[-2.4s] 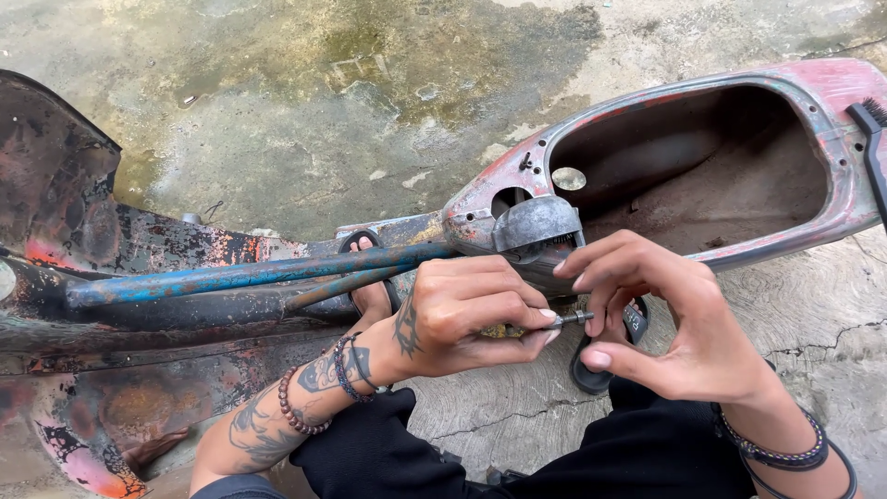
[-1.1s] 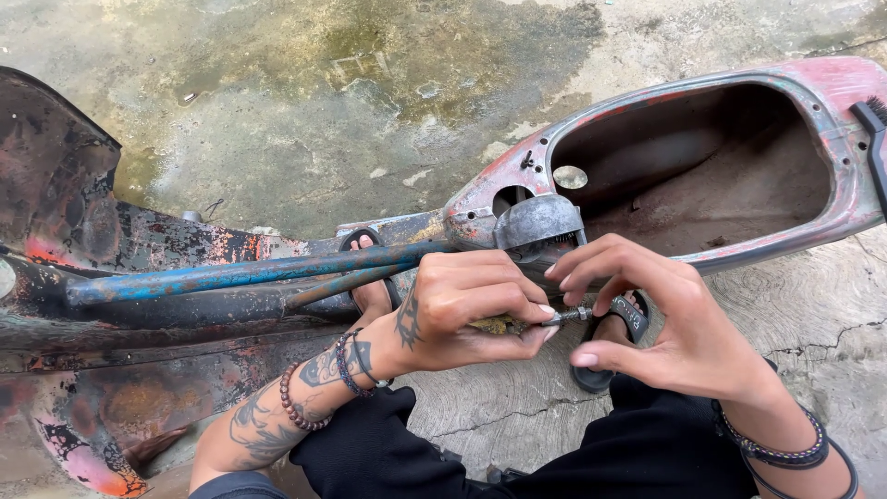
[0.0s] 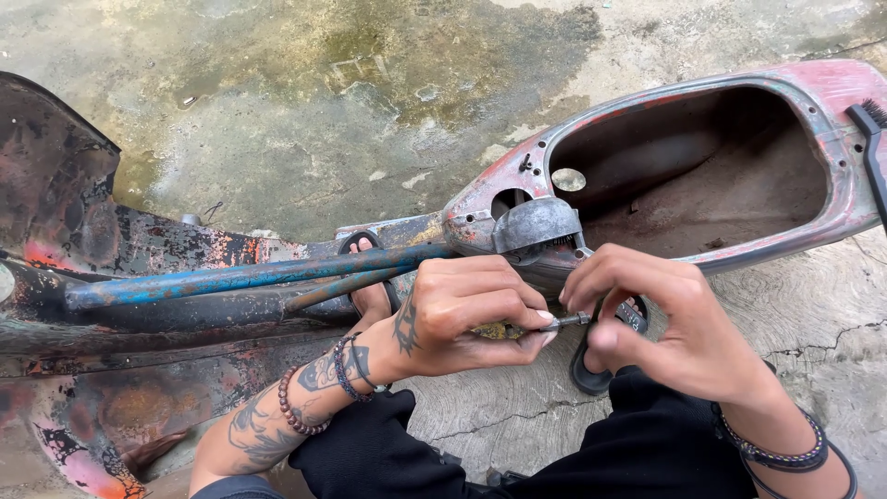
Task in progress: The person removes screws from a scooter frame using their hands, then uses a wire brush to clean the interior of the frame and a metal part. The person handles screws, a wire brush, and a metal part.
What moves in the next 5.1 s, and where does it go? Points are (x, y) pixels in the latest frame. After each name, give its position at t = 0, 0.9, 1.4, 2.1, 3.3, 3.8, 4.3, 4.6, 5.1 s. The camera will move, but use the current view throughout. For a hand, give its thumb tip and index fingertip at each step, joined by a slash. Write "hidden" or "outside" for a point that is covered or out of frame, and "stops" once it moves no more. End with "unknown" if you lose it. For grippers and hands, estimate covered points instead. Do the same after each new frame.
dark metal bolt: (570, 322) (567, 316) (567, 317) (567, 302) (559, 300) (563, 294) (545, 301) (553, 298) (554, 303)
small metal nut: (583, 319) (582, 314) (582, 314) (587, 303) (578, 300) hidden hidden hidden (567, 300)
left hand: (554, 330)/(540, 325) (553, 325)/(540, 323) (552, 325)/(540, 323) (555, 315)/(552, 296) (547, 285)/(529, 296) (557, 307)/(566, 285) (538, 297)/(552, 313) (541, 296)/(551, 308) (540, 301)/(551, 315)
right hand: (591, 334)/(578, 318) (573, 324)/(577, 310) (574, 321)/(577, 309) (578, 312)/(589, 299) (574, 300)/(583, 296) (579, 297)/(588, 290) (568, 309)/(562, 303) (566, 305)/(569, 287) (565, 329)/(573, 281)

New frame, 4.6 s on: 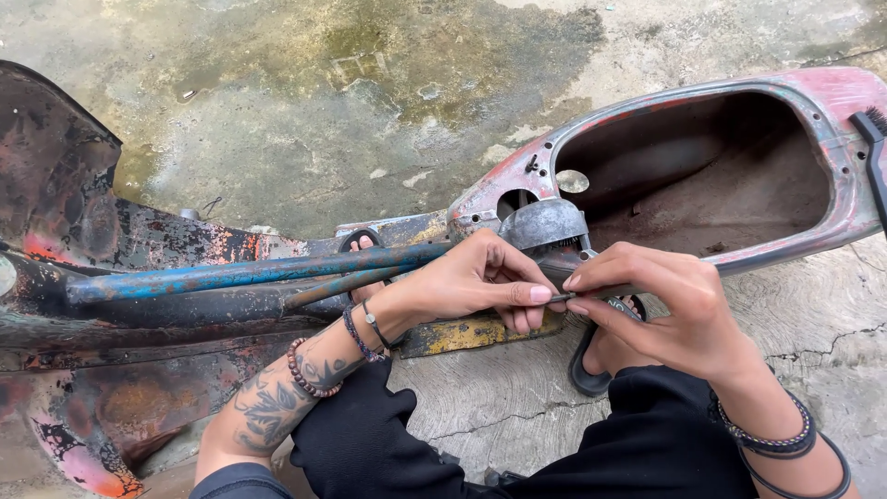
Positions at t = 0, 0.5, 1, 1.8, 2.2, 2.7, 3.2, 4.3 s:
dark metal bolt: (559, 298) (559, 304) (559, 302) (555, 309) (546, 191) (527, 160) (529, 166) (535, 163)
small metal nut: hidden (573, 301) (577, 300) hidden hidden hidden hidden (545, 173)
left hand: (546, 296)/(556, 308) (546, 301)/(556, 316) (549, 296)/(562, 313) (551, 301)/(564, 321) (540, 202)/(550, 197) (530, 162)/(529, 152) (523, 173)/(523, 165) (532, 177)/(532, 153)
right hand: (573, 305)/(575, 288) (571, 330)/(580, 282) (574, 306)/(581, 295) (574, 314)/(579, 305) (610, 213)/(621, 202) (558, 169)/(558, 156) (539, 178)/(540, 176) (544, 179)/(545, 153)

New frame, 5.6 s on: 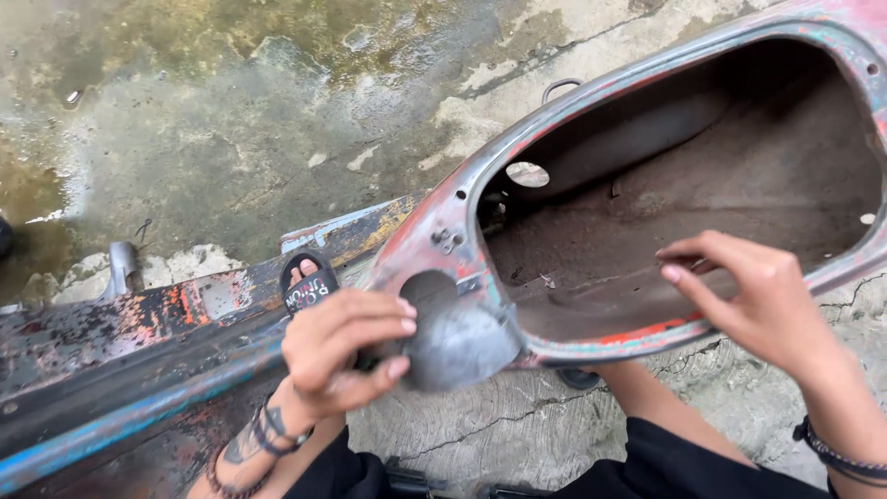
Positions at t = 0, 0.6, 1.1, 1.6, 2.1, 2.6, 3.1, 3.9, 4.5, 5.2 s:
small metal nut: hidden hidden hidden hidden hidden hidden hidden (496, 271) (419, 285) (450, 253)
left hand: (405, 363)/(410, 331) (405, 306)/(433, 311) (411, 314)/(446, 312) (425, 309)/(450, 305) (419, 299)/(447, 298) (413, 308)/(444, 304) (417, 295)/(444, 301) (409, 316)/(418, 294) (419, 294)/(416, 274) (427, 269)/(423, 236)
right hand: (668, 275)/(665, 261) (682, 282)/(673, 270) (640, 312)/(654, 302) (547, 264)/(523, 263) (528, 267)/(512, 263) (537, 288)/(527, 282) (547, 269)/(542, 263) (512, 285)/(505, 271) (423, 308)/(416, 272) (447, 264)/(441, 223)

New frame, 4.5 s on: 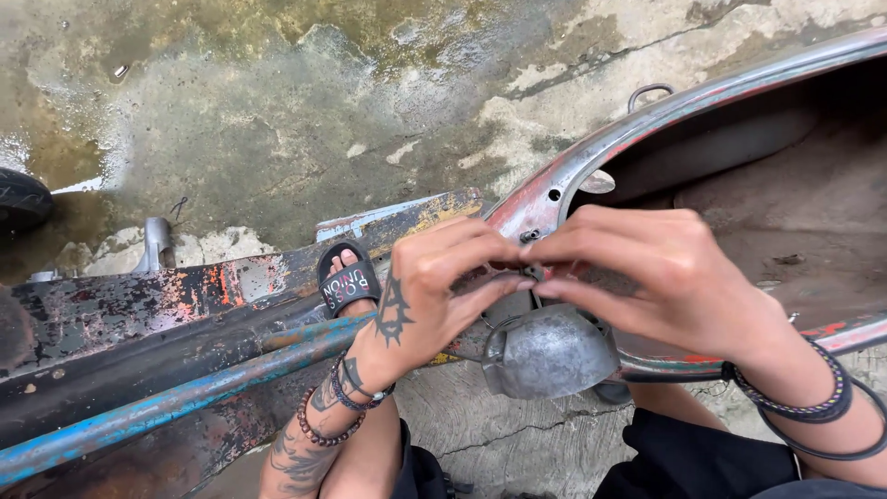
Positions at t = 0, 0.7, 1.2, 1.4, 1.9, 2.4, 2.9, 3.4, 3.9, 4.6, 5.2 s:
grey metal housing with spring and pulley: (550, 353) (550, 353) (550, 353) (550, 353) (550, 353) (550, 353) (550, 353) (567, 336) outside outside outside
small metal nut: (534, 272) (546, 244) (547, 244) (546, 244) (545, 244) hidden hidden hidden hidden hidden hidden
left hand: (530, 281)/(521, 261) (521, 258)/(523, 223) (526, 261)/(524, 225) (525, 260)/(521, 224) (528, 262)/(521, 225) (528, 265)/(518, 225) (512, 328)/(501, 280) (554, 405)/(589, 308) outside outside outside
right hand: (537, 295)/(531, 258) (539, 255)/(541, 211) (541, 259)/(539, 213) (542, 256)/(539, 215) (538, 259)/(537, 215) (546, 242)/(547, 210) (818, 124)/(756, 143) outside outside outside outside/(735, 495)

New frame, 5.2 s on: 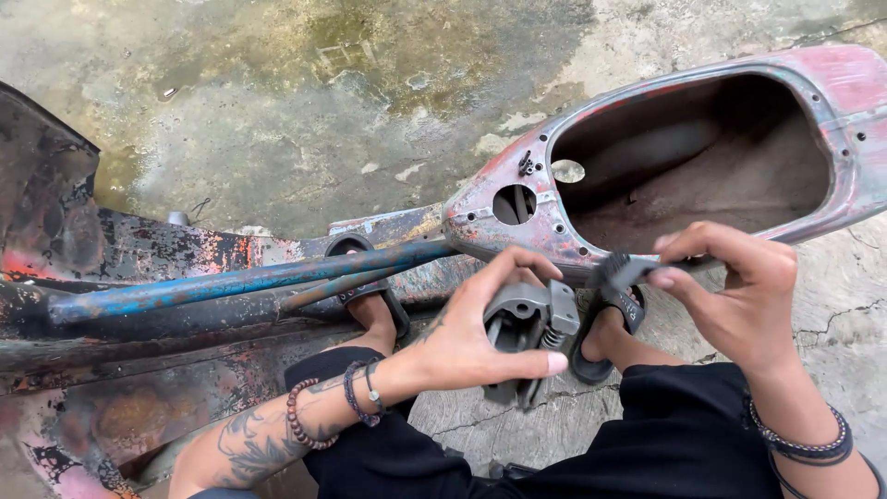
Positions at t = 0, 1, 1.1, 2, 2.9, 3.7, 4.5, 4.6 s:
grey metal housing with spring and pulley: (529, 333) (545, 339) (547, 344) (548, 329) (554, 333) (552, 334) (550, 341) (550, 342)
black wire brush: (651, 266) (667, 288) (649, 306) (653, 310) (648, 289) (667, 283) (635, 293) (634, 294)
left hand: (561, 359)/(552, 280) (557, 355)/(564, 267) (564, 364)/(569, 274) (565, 362)/(566, 274) (563, 371)/(571, 285) (571, 378)/(566, 283) (575, 388)/(569, 287) (575, 392)/(568, 287)
right hand: (651, 277)/(666, 265) (651, 288)/(666, 274) (626, 311)/(643, 294) (637, 362)/(640, 306) (594, 357)/(622, 294) (595, 336)/(636, 289) (611, 350)/(617, 296) (611, 350)/(617, 299)

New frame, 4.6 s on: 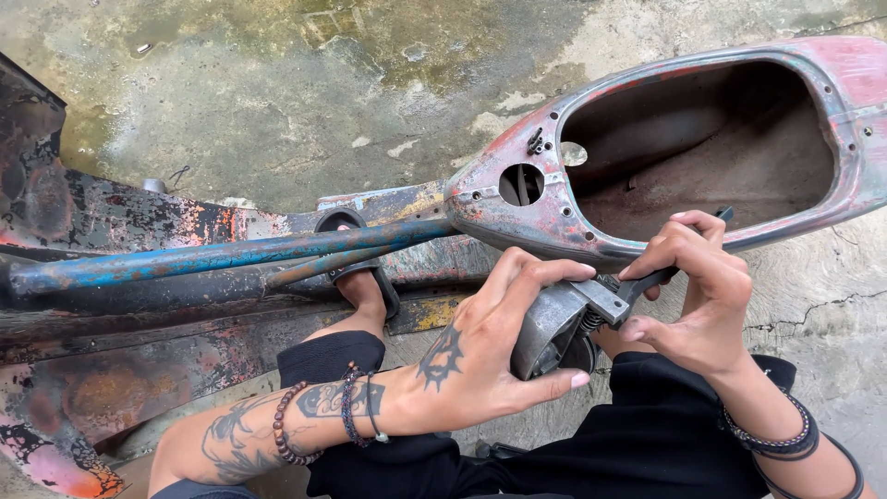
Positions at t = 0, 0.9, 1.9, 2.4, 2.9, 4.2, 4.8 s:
grey metal housing with spring and pulley: (563, 327) (551, 319) (524, 271) (527, 242) (525, 269) (519, 300) (511, 306)
black wire brush: (649, 280) (674, 269) (646, 291) (651, 271) (615, 284) (595, 300) (601, 303)
left hand: (589, 379)/(585, 271) (586, 376)/(572, 261) (548, 292)/(515, 197) (504, 256)/(512, 222) (561, 335)/(545, 220) (558, 352)/(535, 257) (549, 362)/(531, 266)
right hand: (625, 337)/(628, 284) (625, 317)/(654, 270) (565, 365)/(615, 308) (630, 326)/(614, 267) (621, 293)/(619, 279) (586, 303)/(584, 313) (595, 304)/(594, 309)

